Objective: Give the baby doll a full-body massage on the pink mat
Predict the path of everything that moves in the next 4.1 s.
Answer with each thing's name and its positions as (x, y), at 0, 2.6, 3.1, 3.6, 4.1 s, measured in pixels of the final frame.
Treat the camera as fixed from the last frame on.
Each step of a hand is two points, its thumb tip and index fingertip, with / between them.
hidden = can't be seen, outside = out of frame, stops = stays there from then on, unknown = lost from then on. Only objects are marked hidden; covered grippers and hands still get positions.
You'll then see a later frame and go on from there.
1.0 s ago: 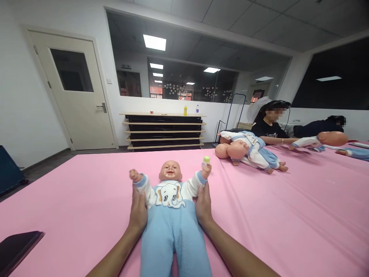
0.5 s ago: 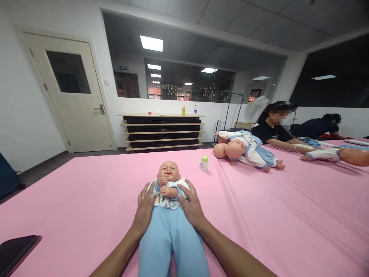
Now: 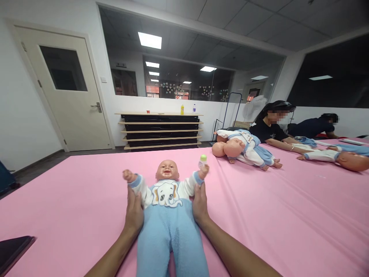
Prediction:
left hand: (138, 193)/(132, 181) (134, 193)/(126, 182) (147, 196)/(148, 180) (151, 195)/(150, 181) (138, 192)/(129, 179)
right hand: (198, 185)/(200, 174) (206, 182)/(210, 176) (179, 198)/(180, 182) (176, 200)/(181, 185) (196, 184)/(198, 173)

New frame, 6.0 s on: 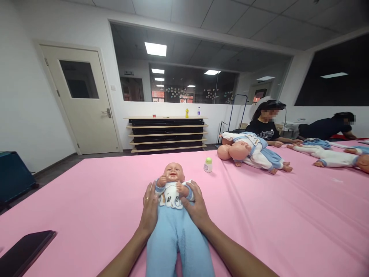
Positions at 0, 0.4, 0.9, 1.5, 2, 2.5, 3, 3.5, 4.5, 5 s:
left hand: (154, 195)/(154, 182) (150, 195)/(147, 182) (159, 197)/(163, 185) (152, 196)/(152, 182) (161, 197)/(162, 184) (148, 194)/(145, 181) (162, 196)/(164, 185) (130, 193)/(120, 190) outside unknown
right hand: (184, 197)/(187, 184) (201, 189)/(198, 177) (181, 198)/(182, 186) (195, 191)/(192, 180) (183, 197)/(181, 187) (199, 186)/(201, 176) (178, 202)/(180, 187) (219, 184)/(223, 181) (219, 185)/(222, 185) (218, 184)/(218, 191)

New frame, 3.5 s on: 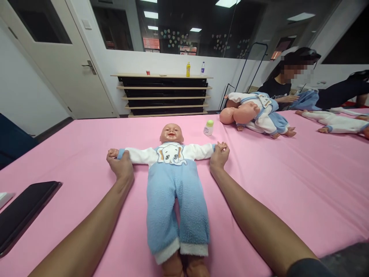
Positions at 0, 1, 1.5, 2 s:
left hand: (128, 152)/(116, 149) (177, 274)/(173, 243) unknown
right hand: (219, 145)/(224, 142) (219, 146)/(222, 146) (218, 145)/(217, 151) (218, 138)/(219, 144)

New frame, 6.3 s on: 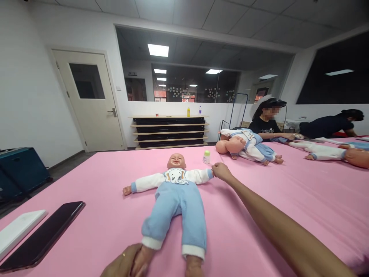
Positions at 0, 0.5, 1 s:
right hand: (215, 165)/(215, 171) (191, 163)/(192, 162) (201, 158)/(202, 160)

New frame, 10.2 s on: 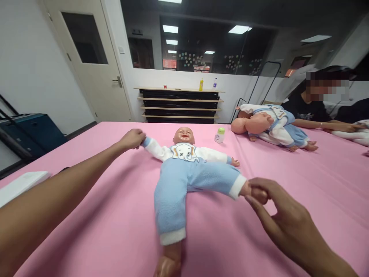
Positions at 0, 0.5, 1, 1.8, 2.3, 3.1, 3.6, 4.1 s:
left hand: (147, 137)/(145, 141) (165, 131)/(164, 135) (148, 136)/(146, 141) (144, 144)/(142, 148) (188, 143)/(185, 142) (159, 127)/(158, 132) (154, 128)/(153, 134) unknown
right hand: (249, 200)/(246, 188) (219, 177)/(218, 174) (246, 205)/(245, 194) (245, 231)/(241, 220) (203, 164)/(201, 166) (239, 186)/(234, 181) (242, 207)/(239, 201) (241, 235)/(239, 227)

